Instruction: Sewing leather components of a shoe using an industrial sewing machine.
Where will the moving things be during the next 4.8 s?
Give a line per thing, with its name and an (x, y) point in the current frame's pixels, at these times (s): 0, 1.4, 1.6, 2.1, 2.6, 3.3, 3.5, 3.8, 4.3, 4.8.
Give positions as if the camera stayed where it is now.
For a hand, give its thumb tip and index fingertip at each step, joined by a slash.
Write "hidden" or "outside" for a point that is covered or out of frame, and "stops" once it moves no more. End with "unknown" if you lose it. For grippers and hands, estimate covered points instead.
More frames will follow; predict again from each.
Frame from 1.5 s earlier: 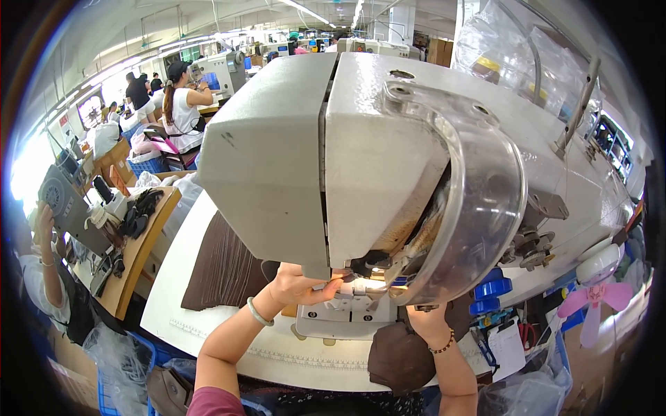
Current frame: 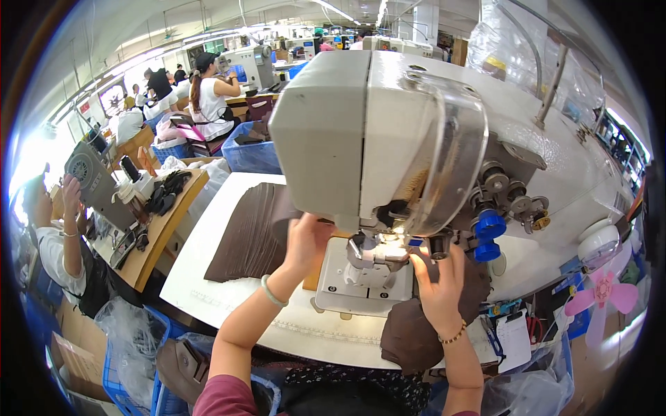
sewn brown leather shoe upper: (286, 213) (271, 278) (241, 311) (212, 387) (179, 363) stops
curved brown leather strip: hidden hidden hidden hidden (290, 241) (306, 284) (315, 288) (317, 285) (350, 290) (351, 301)
brown leather panel with round logo: hidden hidden hidden hidden hidden hidden hidden hidden (445, 254) (440, 307)
left hand: (316, 209)/(328, 200) (244, 304)/(249, 286) (184, 320)/(192, 309) (170, 375)/(165, 377) (284, 231)/(280, 225) (316, 261)/(310, 236) (322, 272)/(313, 247) (313, 242)/(313, 236) (320, 299)/(332, 263) (328, 286)/(336, 259)
right hand: (414, 263)/(422, 257) (330, 292)/(325, 270) (333, 348)/(319, 310) (408, 326)/(398, 317) (474, 255)/(480, 242) (432, 248)/(451, 238) (433, 244)/(454, 233) (451, 240)/(457, 235) (456, 234)/(464, 233) (464, 284)/(463, 258)

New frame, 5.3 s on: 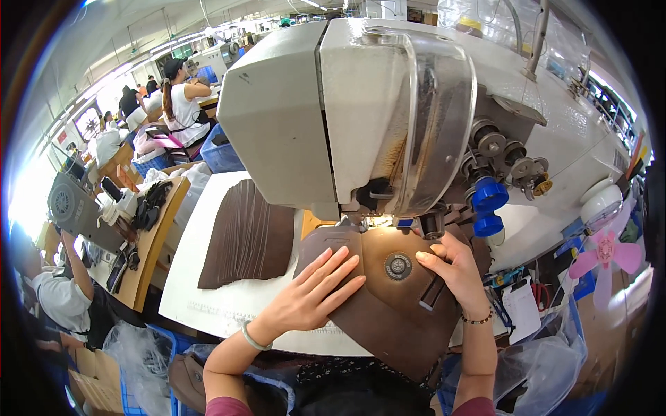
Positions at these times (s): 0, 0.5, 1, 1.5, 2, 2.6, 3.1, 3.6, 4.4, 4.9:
curved brown leather strip: (356, 310) (359, 317) (363, 310) (364, 312) (368, 312) (368, 311) (367, 311) (364, 313) (363, 305) (370, 308)
left hand: (332, 299)/(358, 272) (338, 308)/(364, 267) (341, 309)/(370, 267) (341, 298)/(369, 263) (337, 303)/(371, 259) (339, 299)/(372, 256) (336, 301)/(371, 258) (334, 299)/(370, 259) (334, 293)/(369, 249) (347, 294)/(372, 259)
right hand: (418, 257)/(415, 232) (418, 260)/(417, 247) (415, 264)/(418, 248) (411, 264)/(408, 260) (417, 258)/(417, 242) (416, 260)/(417, 242) (416, 263)/(417, 249) (417, 266)/(417, 251) (412, 257)/(416, 238) (405, 269)/(405, 246)

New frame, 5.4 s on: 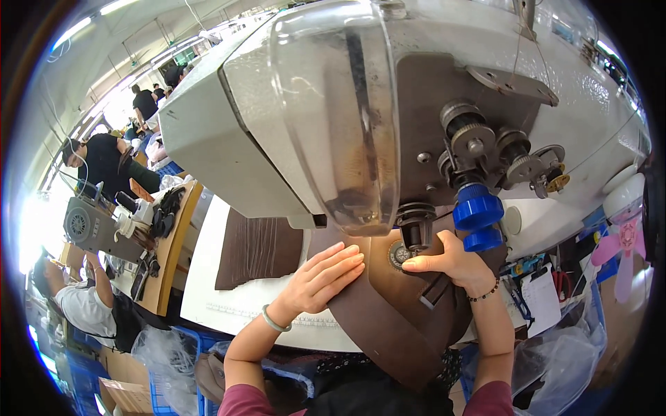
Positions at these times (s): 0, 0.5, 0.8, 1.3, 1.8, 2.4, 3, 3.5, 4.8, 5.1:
curved brown leather strip: (361, 312) (363, 314) (366, 312) (370, 308) (376, 296) (378, 286) (375, 275) (399, 256) (380, 288) (380, 288)
brown leather panel with round logo: (410, 278) (408, 277) (410, 277) (421, 270) (424, 257) (423, 246) (421, 245) (450, 246) (425, 264) (419, 264)
left hand: (346, 282)/(358, 262) (351, 289)/(360, 266) (357, 287)/(364, 269) (363, 278)/(368, 277) (365, 267)/(370, 265) (360, 260)/(372, 249) (358, 255)/(370, 240) (349, 253)/(357, 238) (362, 273)/(373, 246) (358, 274)/(373, 246)
right hand: (406, 267)/(405, 245) (404, 269)/(403, 247) (406, 266)/(401, 244) (426, 244)/(423, 230) (439, 227)/(434, 209) (448, 211)/(440, 200) (445, 218)/(438, 207) (432, 229)/(432, 225) (445, 233)/(447, 201) (449, 230)/(446, 215)

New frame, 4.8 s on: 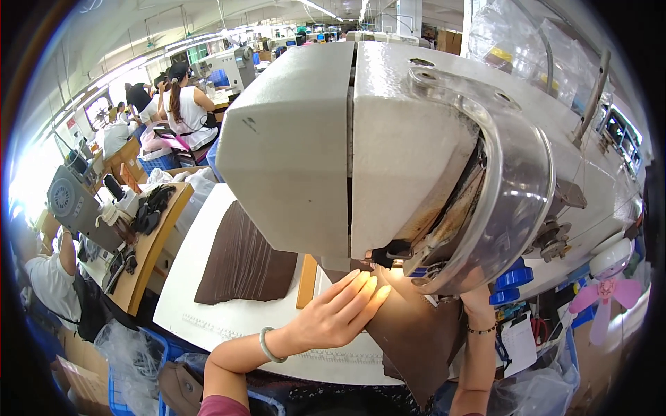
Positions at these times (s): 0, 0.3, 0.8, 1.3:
curved brown leather strip: (381, 328) (379, 327) (368, 328) (359, 328)
right hand: (442, 280)/(446, 249) (447, 278)/(446, 263) (431, 292)/(428, 280) (423, 299)/(423, 289)

